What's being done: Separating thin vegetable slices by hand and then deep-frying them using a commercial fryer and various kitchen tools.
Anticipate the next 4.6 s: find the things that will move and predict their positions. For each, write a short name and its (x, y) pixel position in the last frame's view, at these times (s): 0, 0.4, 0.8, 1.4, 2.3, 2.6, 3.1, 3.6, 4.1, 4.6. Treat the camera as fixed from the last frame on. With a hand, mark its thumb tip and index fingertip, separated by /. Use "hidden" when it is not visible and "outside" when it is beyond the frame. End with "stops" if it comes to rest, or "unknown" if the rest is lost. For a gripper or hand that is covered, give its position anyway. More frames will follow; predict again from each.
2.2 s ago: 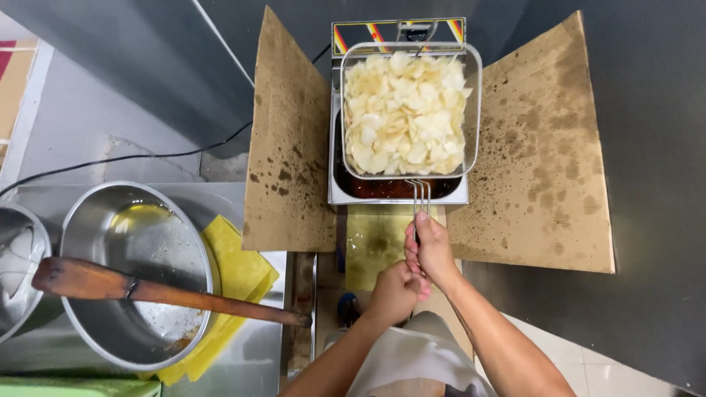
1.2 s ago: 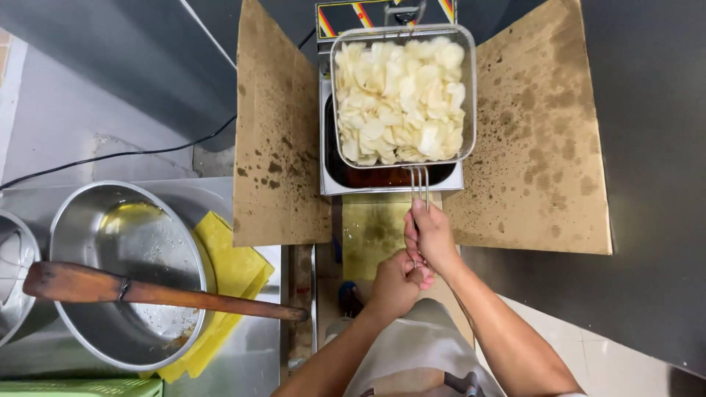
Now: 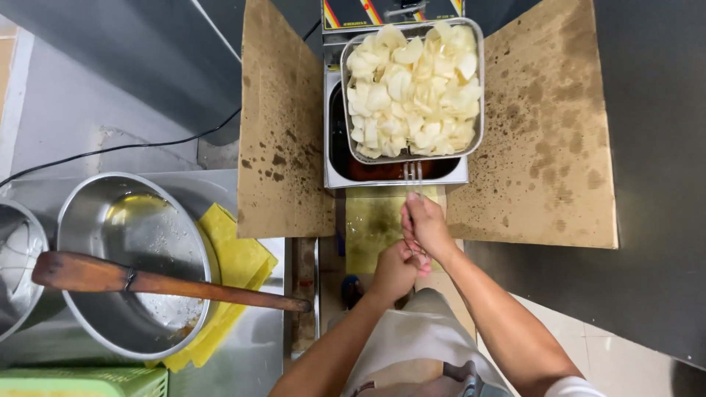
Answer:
wire fryer basket of chips: (413, 93) (413, 108) (412, 112) (411, 106) (419, 104) (435, 83) (383, 153) (174, 166) (25, 236) outside
mesh skimmer with long wooden handle: (137, 281) (137, 281) (137, 281) (137, 281) (137, 281) (137, 281) (137, 281) (74, 335) outside outside
left hand: (421, 260)/(423, 254) (422, 267)/(423, 262) (423, 258)/(422, 253) (425, 266)/(426, 260) (417, 285)/(410, 272) (334, 318)/(332, 308) (266, 330)/(260, 314) (209, 384)/(205, 376) outside outside
right hand: (413, 195)/(403, 215) (421, 200)/(409, 218) (419, 192)/(407, 211) (424, 196)/(412, 217) (446, 185)/(439, 204) (480, 180)/(472, 201) (402, 227)/(407, 243) (261, 307)/(280, 316) (50, 342)/(74, 346) outside

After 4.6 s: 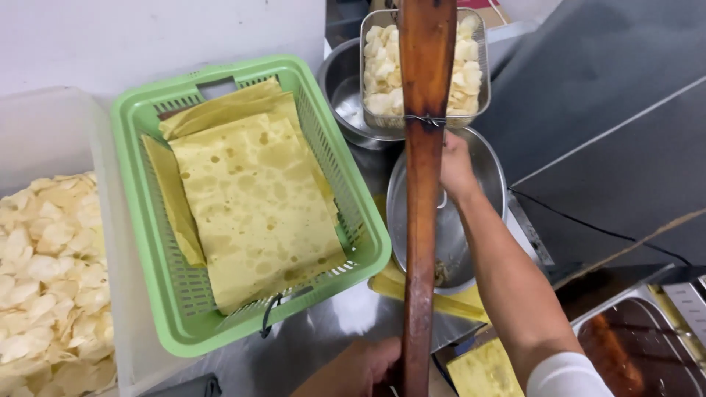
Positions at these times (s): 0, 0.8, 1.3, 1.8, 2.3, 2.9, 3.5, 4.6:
wire fryer basket of chips: (425, 71) (613, 232) stops
mesh skimmer with long wooden handle: (425, 132) (514, 174) outside outside outside outside outside outside
left hand: outside/(425, 380) outside/(479, 387) outside outside/(469, 386) (447, 364)/(442, 354) (469, 340)/(461, 332) (440, 328)/(438, 322) (468, 327)/(459, 321)
right hand: (425, 138)/(424, 153) (485, 191)/(476, 186) outside unknown

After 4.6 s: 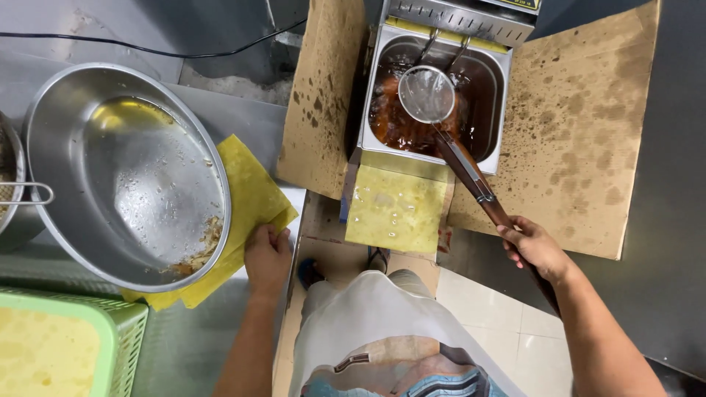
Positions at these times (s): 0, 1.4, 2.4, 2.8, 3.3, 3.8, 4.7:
mesh skimmer with long wooden handle: (481, 190) (493, 165) (577, 148) (551, 159) (508, 168) (526, 187) (531, 162)
left hand: (287, 232)/(276, 236) (297, 249)/(261, 220) stops
right hand: (501, 226)/(502, 225) (508, 186)/(513, 173) (600, 179)/(608, 160) (577, 178)/(584, 163) (533, 190)/(530, 177) (561, 221)/(554, 202) (559, 181)/(559, 162)

